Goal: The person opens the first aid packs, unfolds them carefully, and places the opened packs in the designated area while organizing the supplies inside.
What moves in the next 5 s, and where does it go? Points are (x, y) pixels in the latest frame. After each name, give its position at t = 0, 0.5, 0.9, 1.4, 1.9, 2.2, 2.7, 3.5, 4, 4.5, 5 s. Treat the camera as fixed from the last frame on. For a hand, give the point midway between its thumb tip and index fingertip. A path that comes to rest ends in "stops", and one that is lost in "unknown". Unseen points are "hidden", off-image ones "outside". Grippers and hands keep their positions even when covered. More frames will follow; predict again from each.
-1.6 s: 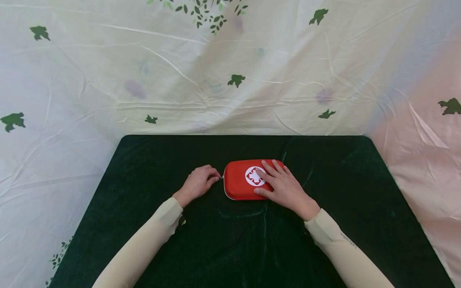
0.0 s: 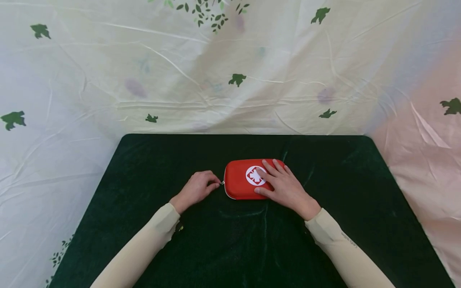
left hand: (220, 185) (221, 189) (221, 191) (221, 193) (222, 197) (223, 199) (227, 204) (232, 205) (228, 186) (241, 167) (233, 166)

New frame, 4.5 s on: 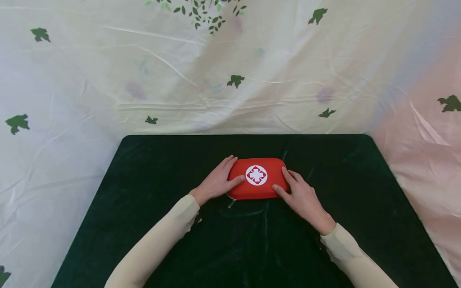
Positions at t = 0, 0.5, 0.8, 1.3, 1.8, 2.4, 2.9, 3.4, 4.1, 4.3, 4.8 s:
red first aid case: (257, 178) (254, 176) (249, 174) (241, 175) (237, 180) (239, 182) (240, 180) (242, 176) (246, 176) (248, 176) (254, 176)
left hand: (240, 167) (233, 166) (225, 169) (218, 181) (221, 196) (221, 193) (219, 176) (220, 166) (240, 159) (242, 160) (236, 165)
right hand: (278, 176) (279, 172) (274, 164) (264, 154) (253, 153) (251, 153) (251, 159) (251, 169) (251, 176) (257, 175) (274, 174)

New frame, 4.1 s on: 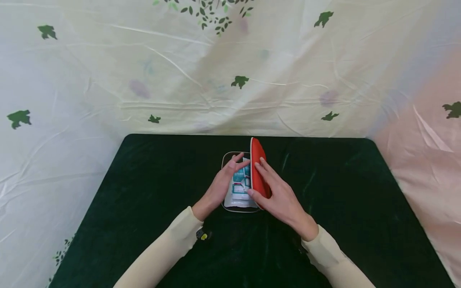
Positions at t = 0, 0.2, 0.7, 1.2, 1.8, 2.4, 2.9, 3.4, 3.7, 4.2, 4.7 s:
red first aid case: (248, 177) (249, 177) (255, 178) (261, 180) (265, 182) stops
teal and white sachet: (246, 172) (246, 172) (246, 172) (246, 172) (246, 172) (246, 172) (246, 172) (250, 172) (251, 173) (259, 174) (264, 175)
left hand: (242, 160) (244, 161) (238, 166) (237, 174) unknown
right hand: (252, 177) (258, 176) (276, 176) (294, 174) (301, 180) (296, 180) (267, 170) (247, 168) (247, 169) (261, 167) (271, 169)

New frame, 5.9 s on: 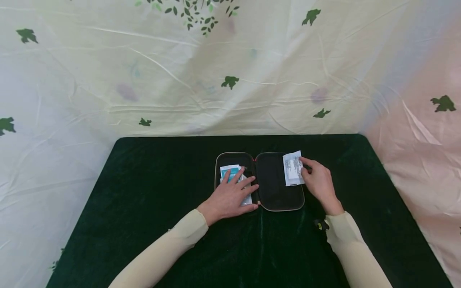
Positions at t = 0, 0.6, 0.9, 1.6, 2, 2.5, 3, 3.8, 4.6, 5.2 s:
teal and white sachet: (293, 169) (287, 171) (284, 172) (279, 172) (277, 174) (274, 173) (270, 175) stops
right hand: (303, 163) (295, 165) (293, 166) (288, 166) (285, 167) (283, 168) (281, 169) (283, 167) (259, 172) (240, 175)

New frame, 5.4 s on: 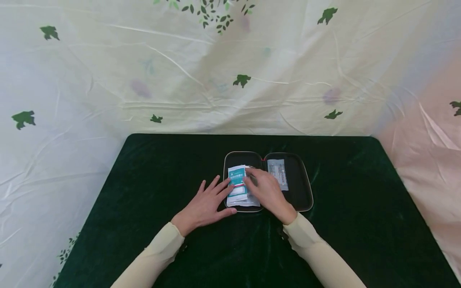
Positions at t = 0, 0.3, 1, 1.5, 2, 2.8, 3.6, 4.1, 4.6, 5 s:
teal and white sachet: (238, 183) (239, 182) (239, 181) (243, 178) (261, 174) (292, 174) (306, 172) (301, 172) stops
left hand: (236, 196) (237, 197) (236, 196) (234, 187) (240, 181) (264, 189) (270, 198) unknown
right hand: (245, 174) (243, 174) (241, 174) (247, 170) (266, 166) (298, 164) (314, 162) (308, 162) (304, 163) (304, 163)

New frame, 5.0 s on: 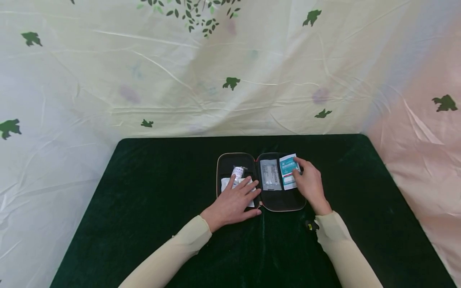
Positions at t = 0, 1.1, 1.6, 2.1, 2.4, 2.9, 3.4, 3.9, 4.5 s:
teal and white sachet: (290, 172) (287, 171) (286, 172) (282, 171) (281, 173) (277, 175) (273, 175) stops
right hand: (295, 163) (290, 162) (292, 162) (289, 161) (288, 164) (285, 168) stops

